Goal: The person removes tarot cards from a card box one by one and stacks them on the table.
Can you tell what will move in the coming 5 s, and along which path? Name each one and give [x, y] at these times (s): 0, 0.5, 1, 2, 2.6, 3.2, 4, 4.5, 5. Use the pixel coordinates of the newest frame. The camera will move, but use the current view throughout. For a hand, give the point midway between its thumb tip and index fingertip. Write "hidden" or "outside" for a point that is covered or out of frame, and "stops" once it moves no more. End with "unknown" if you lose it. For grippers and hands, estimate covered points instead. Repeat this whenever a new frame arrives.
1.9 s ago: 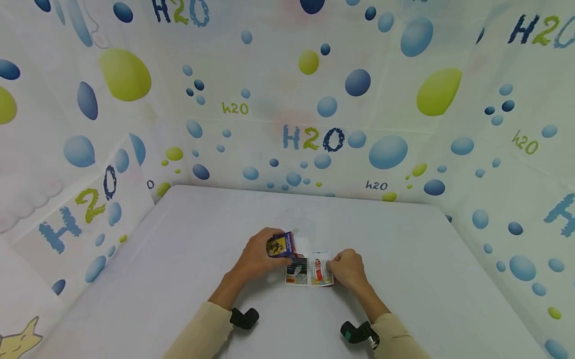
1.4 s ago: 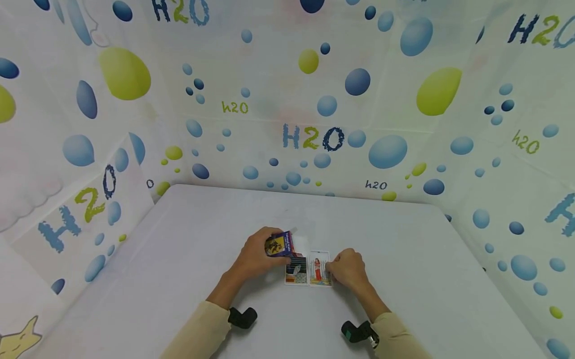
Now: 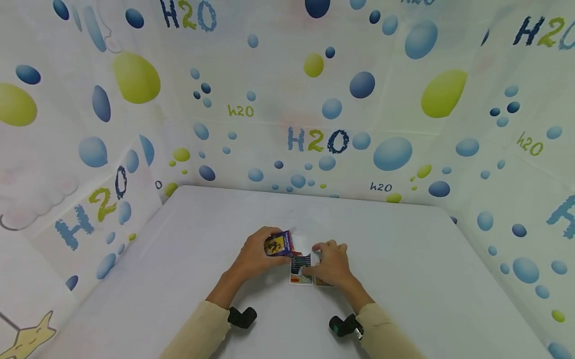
black striped tarot card: [301, 267] [300, 267] [300, 266] [312, 260] [323, 259] [325, 262] [328, 262] [327, 266] [327, 268]
right hand: [300, 261] [298, 260] [297, 258] [309, 255] [321, 256] [324, 261] [327, 261] [327, 266] [326, 269]

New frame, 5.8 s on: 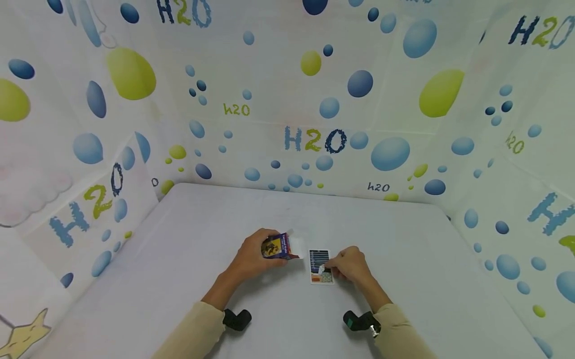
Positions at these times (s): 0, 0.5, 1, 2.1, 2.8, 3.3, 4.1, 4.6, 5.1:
purple tarot card box: [275, 246] [279, 248] [282, 249] [291, 258] [288, 257] [286, 255] [281, 251] stops
black striped tarot card: [321, 266] [329, 278] stops
left hand: [276, 247] [279, 249] [284, 250] [291, 260] [290, 260] [287, 257] [281, 253] stops
right hand: [323, 266] [324, 262] [312, 249] [298, 255] [297, 253] [309, 248] [316, 253] [311, 255] [310, 259]

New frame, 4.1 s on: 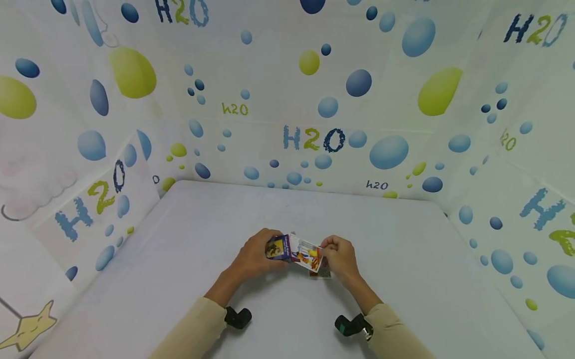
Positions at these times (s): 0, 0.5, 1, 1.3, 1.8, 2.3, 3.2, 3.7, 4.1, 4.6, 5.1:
tarot card with orange and yellow figure: [306, 254] [309, 257] [308, 261] [313, 254] [319, 256] [319, 258] [315, 262] [316, 263] [315, 265] [313, 285] [313, 285]
right hand: [313, 249] [308, 251] [307, 255] [315, 249] [320, 252] [318, 255] [322, 261] [322, 262] [323, 260] [316, 248] [293, 252]

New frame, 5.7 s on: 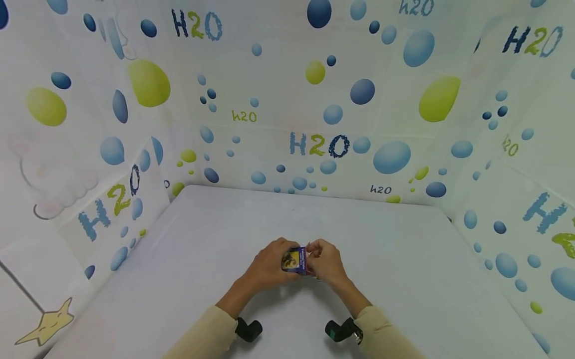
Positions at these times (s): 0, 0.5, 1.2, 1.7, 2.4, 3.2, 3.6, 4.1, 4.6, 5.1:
purple tarot card box: [294, 260] [293, 259] [292, 258] [290, 257] [286, 255] [287, 255] [287, 255] [285, 254] stops
tarot card with red heart: hidden hidden [309, 259] [310, 261] [307, 259] [312, 262] [314, 265] [317, 261] [322, 259] [324, 260]
left hand: [294, 261] [293, 261] [292, 260] [291, 260] [286, 256] [287, 256] [287, 256] [284, 254] stops
right hand: [301, 256] [297, 253] [302, 253] [307, 253] [315, 254] [317, 260] [316, 262] [318, 258] [323, 257] [325, 260]

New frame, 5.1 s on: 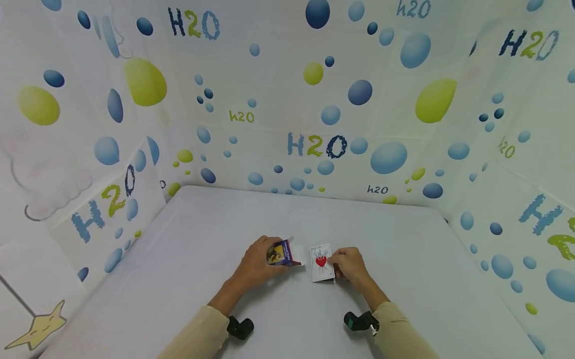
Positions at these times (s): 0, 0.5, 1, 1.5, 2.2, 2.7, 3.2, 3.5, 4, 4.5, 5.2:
purple tarot card box: [279, 252] [278, 252] [279, 254] [280, 253] [283, 252] [288, 256] [291, 257] [290, 257] [287, 257] [286, 257] [282, 254]
tarot card with red heart: [322, 262] [320, 263] [322, 263] [325, 262] [321, 279] stops
left hand: [278, 253] [278, 253] [279, 254] [279, 254] [282, 253] [288, 257] [292, 258] [291, 259] [289, 259] [286, 258] [282, 255]
right hand: [322, 261] [323, 265] [325, 266] [325, 267] [325, 259] [302, 254] [299, 256] [298, 256] [296, 253] [298, 250] [308, 249]

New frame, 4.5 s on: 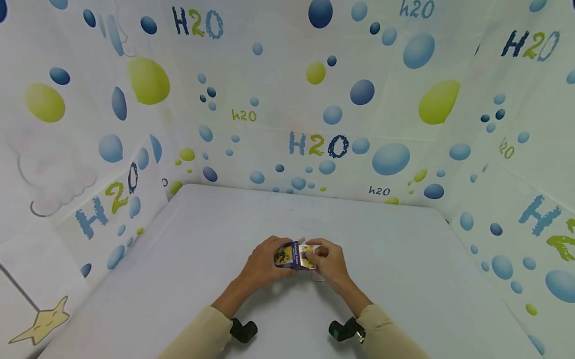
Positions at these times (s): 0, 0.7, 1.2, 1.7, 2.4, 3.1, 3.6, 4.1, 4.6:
tarot card with black-cloaked figure and yellow cups: [308, 256] [307, 255] [306, 253] [307, 259] [307, 264] [310, 264] [316, 253] [322, 256] [322, 260]
left hand: [287, 256] [283, 254] [279, 252] stops
right hand: [299, 249] [309, 247] [310, 251] [307, 253] [308, 256] [311, 260] [317, 253] [322, 256] [323, 261]

